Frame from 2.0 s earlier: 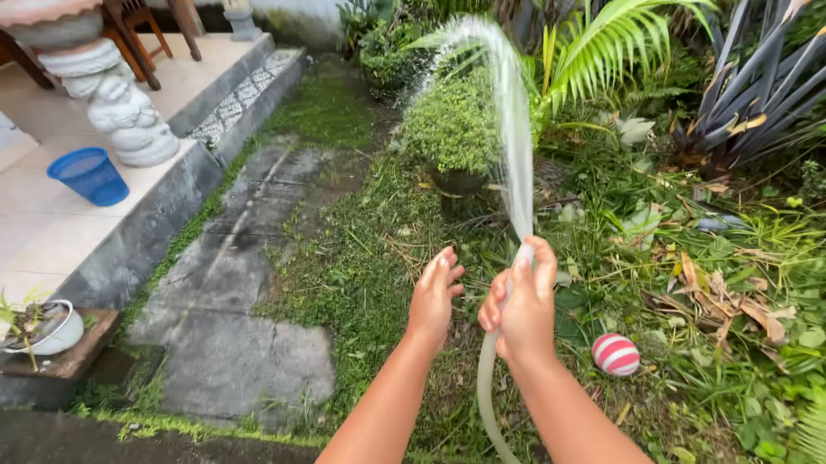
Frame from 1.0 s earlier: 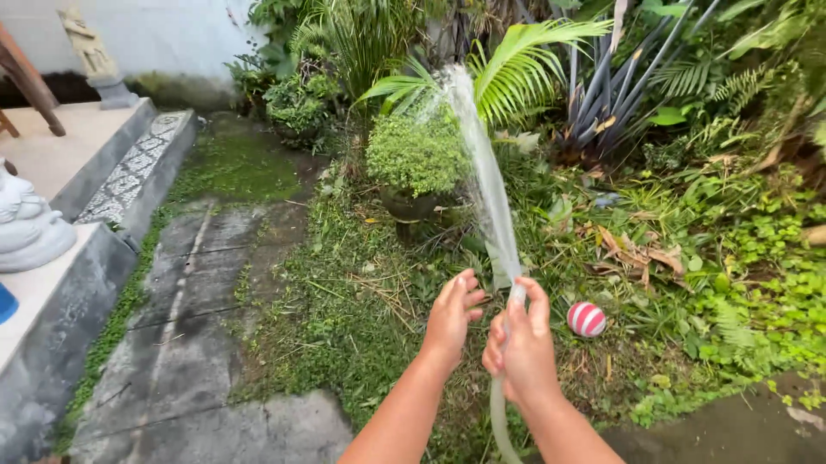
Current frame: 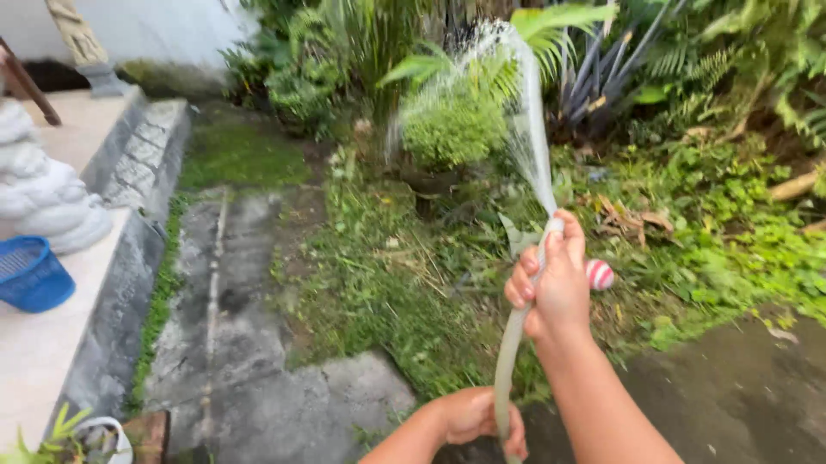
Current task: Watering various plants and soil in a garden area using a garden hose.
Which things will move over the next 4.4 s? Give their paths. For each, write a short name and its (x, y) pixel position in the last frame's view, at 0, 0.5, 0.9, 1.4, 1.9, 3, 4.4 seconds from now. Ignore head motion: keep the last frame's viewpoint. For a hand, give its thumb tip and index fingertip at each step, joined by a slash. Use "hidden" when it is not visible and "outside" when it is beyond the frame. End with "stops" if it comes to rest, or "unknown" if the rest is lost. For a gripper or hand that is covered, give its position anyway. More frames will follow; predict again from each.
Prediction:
pale green garden hose: (510, 343) (263, 305) (311, 352) (334, 393) (256, 369) (219, 381) (203, 385)
left hand: (513, 387)/(519, 442) (247, 302)/(237, 364) (301, 374)/(313, 386) (257, 308)/(283, 289) (175, 279)/(189, 254) (172, 292)/(196, 277) (157, 302)/(186, 286)
right hand: (561, 228)/(552, 212) (372, 195)/(365, 187) (344, 240)/(345, 228) (347, 301)/(349, 284) (264, 276)/(269, 258) (235, 301)/(240, 286) (208, 301)/(212, 288)

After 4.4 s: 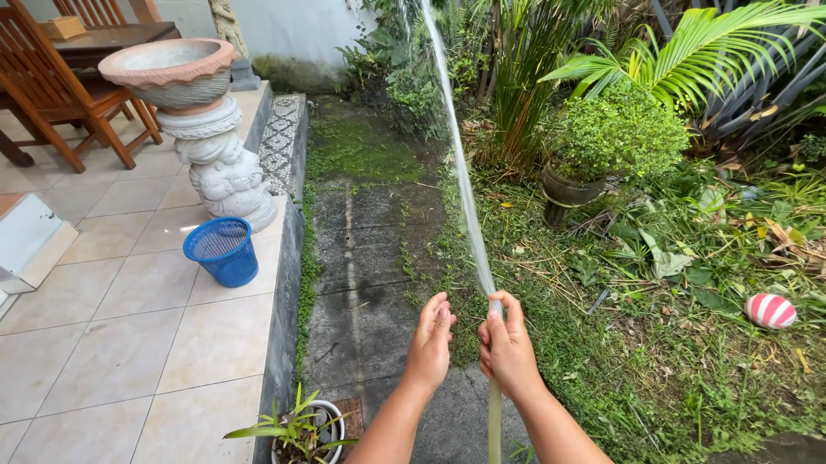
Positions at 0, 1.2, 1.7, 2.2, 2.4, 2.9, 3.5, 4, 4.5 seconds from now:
pale green garden hose: (494, 400) (502, 439) (523, 443) (562, 439) (588, 436) (612, 420) (602, 386) (576, 367) (558, 358)
left hand: (443, 309)/(445, 294) (420, 325)/(421, 315) (431, 332)/(432, 323) (474, 334)/(472, 325) (497, 331)/(495, 321) (507, 319)/(509, 309) (506, 271)/(506, 259) (502, 248)/(501, 233) (476, 250)/(482, 236)
right hand: (491, 314)/(489, 301) (469, 375)/(464, 369) (480, 381)/(474, 375) (567, 363)/(565, 353) (587, 357)/(587, 343) (610, 338)/(607, 325) (600, 297)/(597, 286) (574, 265)/(571, 254) (562, 259)/(562, 249)

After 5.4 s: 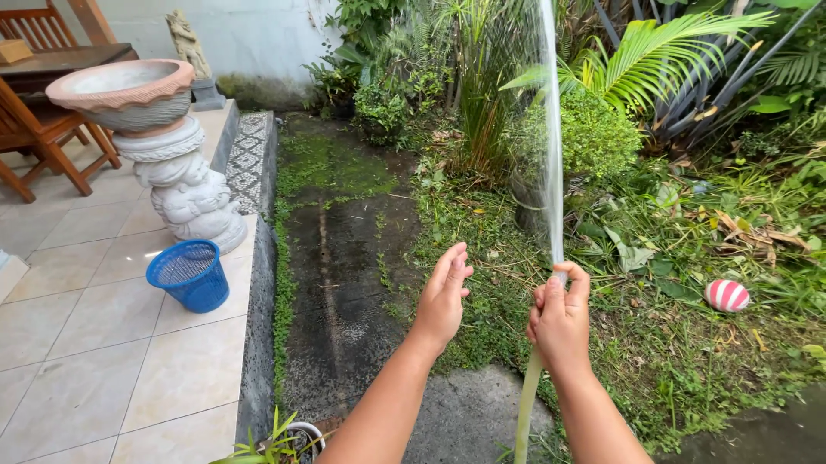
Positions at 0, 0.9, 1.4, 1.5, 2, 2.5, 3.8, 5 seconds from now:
pale green garden hose: (532, 374) (575, 385) (569, 381) (570, 380) (566, 382) (558, 384) (523, 395) (516, 391)
left hand: (455, 259)/(463, 243) (497, 265)/(505, 249) (474, 264)/(484, 248) (474, 263)/(484, 248) (479, 263)/(489, 250) (470, 265)/(480, 253) (450, 276)/(459, 264) (435, 271)/(443, 258)
right hand: (551, 279)/(553, 269) (593, 287)/(594, 278) (594, 278)/(594, 269) (593, 279)/(594, 268) (583, 285)/(583, 275) (569, 289)/(569, 279) (511, 308)/(508, 299) (507, 303)/(502, 294)

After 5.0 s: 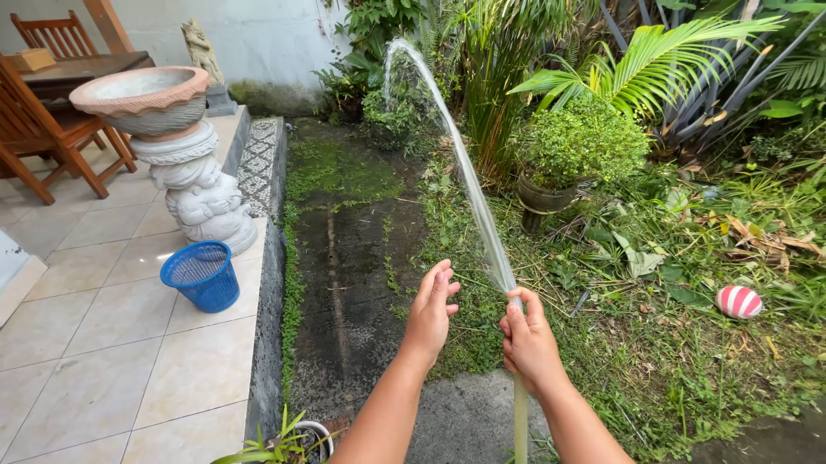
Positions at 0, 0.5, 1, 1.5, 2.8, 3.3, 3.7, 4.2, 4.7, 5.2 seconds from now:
pale green garden hose: (520, 393) (518, 391) (513, 388) (504, 387) (507, 371) (515, 369) (531, 371) (550, 384) (545, 379) (540, 374)
left hand: (439, 274)/(447, 261) (439, 271)/(449, 259) (435, 269)/(446, 258) (430, 270)/(441, 258) (440, 265)/(451, 255) (443, 266)/(452, 255) (449, 273)/(456, 260) (469, 279)/(475, 264) (465, 268)/(472, 256) (466, 265)/(475, 254)
right hand: (510, 306)/(506, 297) (507, 306)/(503, 298) (506, 301)/(503, 293) (497, 302)/(494, 292) (502, 291)/(499, 282) (507, 287)/(504, 277) (520, 288)/(517, 278) (539, 295)/(534, 285) (535, 290)/(531, 280) (530, 289)/(525, 280)

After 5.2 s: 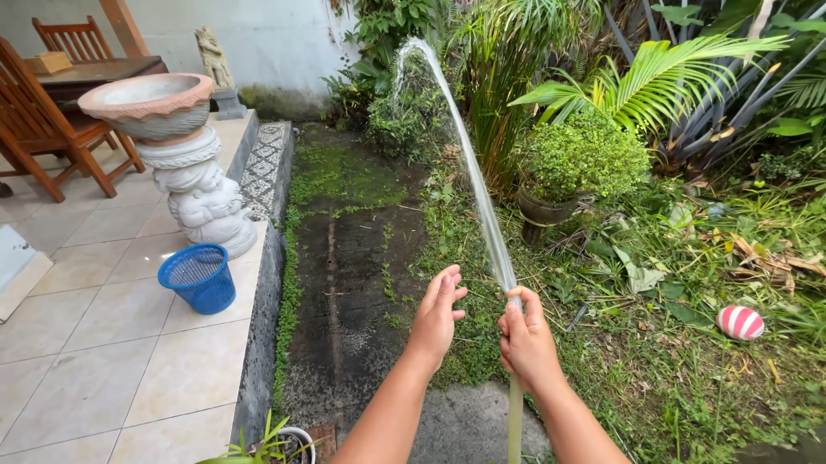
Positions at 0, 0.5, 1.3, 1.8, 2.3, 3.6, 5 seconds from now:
pale green garden hose: (516, 393) (516, 390) (517, 409) (565, 416) (664, 455) (639, 435) (600, 426)
left hand: (445, 279)/(456, 268) (451, 276)/(463, 266) (458, 295)/(470, 285) (485, 303)/(499, 294) (558, 322)/(571, 315) (550, 291)/(571, 288) (519, 299)/(542, 295)
right hand: (509, 305)/(506, 295) (511, 303)/(508, 293) (523, 318)/(521, 308) (604, 324)/(607, 317) (731, 370)/(736, 361) (701, 349)/(702, 338) (640, 334)/(639, 323)

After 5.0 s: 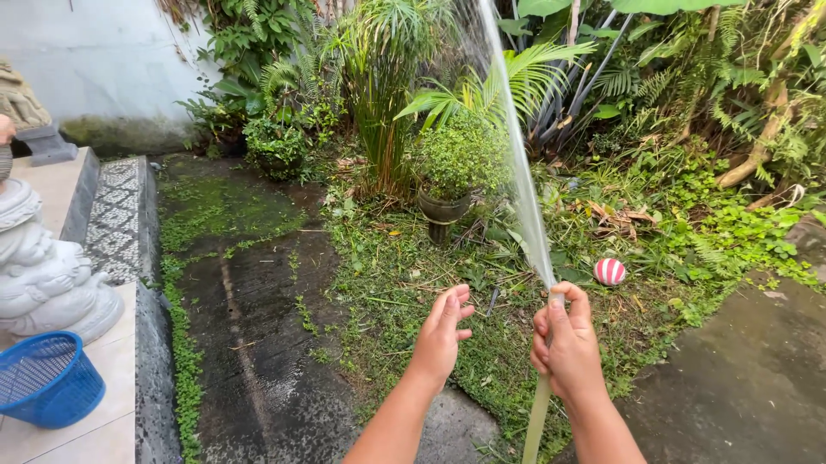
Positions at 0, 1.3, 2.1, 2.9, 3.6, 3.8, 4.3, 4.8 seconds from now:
pale green garden hose: (542, 393) (496, 436) (487, 448) (494, 449) (510, 450) (512, 447) (509, 432) (509, 430)
left hand: (449, 296)/(467, 287) (413, 335)/(429, 325) (404, 334)/(421, 324) (401, 343)/(417, 334) (437, 340)/(452, 332) (440, 337)/(455, 330) (431, 323)/(446, 318) (433, 322)/(447, 316)
right hand: (555, 302)/(552, 292) (489, 354)/(485, 345) (474, 362)/(471, 358) (496, 365)/(493, 359) (514, 364)/(512, 357) (514, 363)/(512, 354) (508, 351)/(507, 342) (510, 348)/(507, 340)

